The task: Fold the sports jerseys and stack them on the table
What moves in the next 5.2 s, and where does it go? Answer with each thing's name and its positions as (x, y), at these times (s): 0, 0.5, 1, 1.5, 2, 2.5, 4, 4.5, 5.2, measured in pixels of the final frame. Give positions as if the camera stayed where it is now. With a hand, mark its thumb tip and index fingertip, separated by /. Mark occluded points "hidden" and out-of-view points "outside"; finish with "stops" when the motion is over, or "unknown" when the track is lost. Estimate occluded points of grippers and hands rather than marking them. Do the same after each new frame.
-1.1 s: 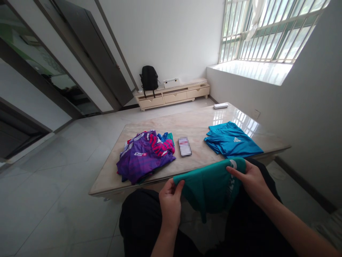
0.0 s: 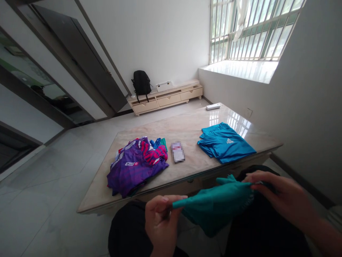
teal green sports garment with white lettering: (216, 204) (233, 146) (230, 141) stops
purple jersey with pink patterned sleeves: (136, 168) (136, 168) (136, 168) (136, 168) (136, 168) (134, 165) (134, 164) (184, 205) (183, 193)
left hand: (181, 204)/(164, 204) (201, 121)/(198, 117) (195, 198)/(199, 201) (180, 178)/(184, 181) (140, 172)/(138, 167) (141, 179)/(141, 175) (141, 173)/(140, 176) (164, 194)/(169, 194) (177, 191)/(174, 193)
right hand: (251, 184)/(247, 182) (233, 109)/(233, 108) (218, 134)/(219, 129) (212, 140)/(212, 133) (212, 134)/(215, 127) (214, 141)/(214, 137) (171, 185)/(168, 186) unknown

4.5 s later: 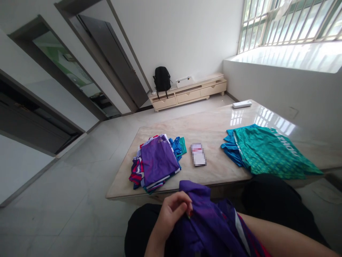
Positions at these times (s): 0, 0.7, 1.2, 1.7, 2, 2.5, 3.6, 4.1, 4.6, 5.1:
purple jersey with pink patterned sleeves: (211, 225) (205, 203) (203, 199) (202, 198) (204, 189) (203, 194) (209, 191) (213, 198) (202, 207) (178, 219)
left hand: (188, 208)/(192, 206) (199, 202)/(196, 204) (212, 228)/(213, 232) (229, 239)/(237, 221) (195, 184)/(194, 187) (197, 188)/(199, 195) (206, 196)/(200, 187) (203, 193)/(201, 189) (195, 198)/(196, 196) (132, 201)/(136, 192)

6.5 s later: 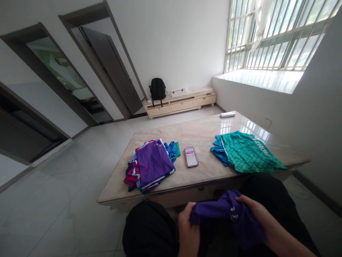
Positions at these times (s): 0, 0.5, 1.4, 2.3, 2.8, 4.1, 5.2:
purple jersey with pink patterned sleeves: (226, 218) (213, 213) (219, 213) (207, 201) (210, 198) (213, 206) (211, 217)
left hand: (202, 207)/(203, 212) (219, 211)/(222, 215) (189, 208)/(194, 211) (173, 195)/(174, 195) (176, 185)/(174, 192) (207, 195)/(211, 191) (196, 197)/(204, 194)
right hand: (232, 198)/(229, 199) (215, 211)/(210, 209) (231, 189)/(230, 191) (231, 175)/(230, 176) (230, 173)/(231, 174) (208, 198)/(212, 196) (224, 199)/(216, 195)

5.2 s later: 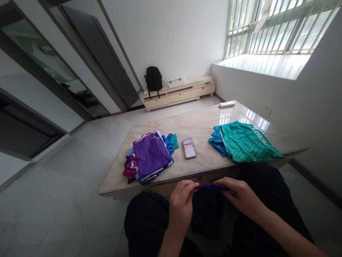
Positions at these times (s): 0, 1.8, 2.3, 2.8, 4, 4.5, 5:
purple jersey with pink patterned sleeves: (207, 207) (255, 103) (231, 149) (219, 139) (248, 158) (247, 95) (243, 142)
left hand: (193, 188)/(201, 185) (248, 90)/(251, 84) (226, 147)/(230, 143) (220, 142)/(218, 138) (222, 166)/(226, 162) (228, 85)/(227, 85) (233, 158)/(236, 158)

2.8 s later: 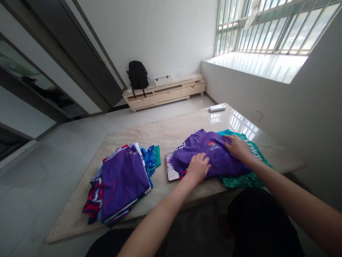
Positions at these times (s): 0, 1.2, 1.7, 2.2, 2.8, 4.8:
purple jersey with pink patterned sleeves: (209, 153) (246, 208) (255, 109) (238, 158) (238, 165) (238, 165)
purple sports shorts: (124, 180) (124, 180) (124, 180) (124, 180) (124, 180) (184, 236)
left hand: (209, 162)/(208, 155) (212, 230)/(218, 219) (220, 97)/(219, 96) (226, 183)/(229, 182) (159, 185)/(160, 179) (168, 240)/(171, 213)
right hand: (225, 140)/(226, 135) (278, 186)/(274, 174) unknown

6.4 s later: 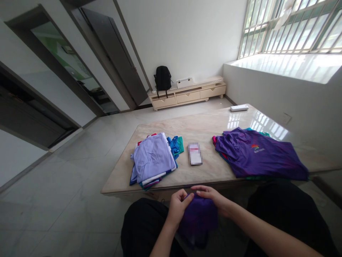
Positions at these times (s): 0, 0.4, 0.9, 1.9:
purple sports shorts: (199, 216) (200, 207) (204, 212) (222, 211)
left hand: (194, 193)/(185, 203) (192, 193)/(193, 196) (202, 202)/(200, 189) (186, 208)/(194, 200)
right hand: (197, 193)/(192, 189) (201, 190)/(197, 187) (205, 201)/(197, 186) (254, 185)/(248, 183)

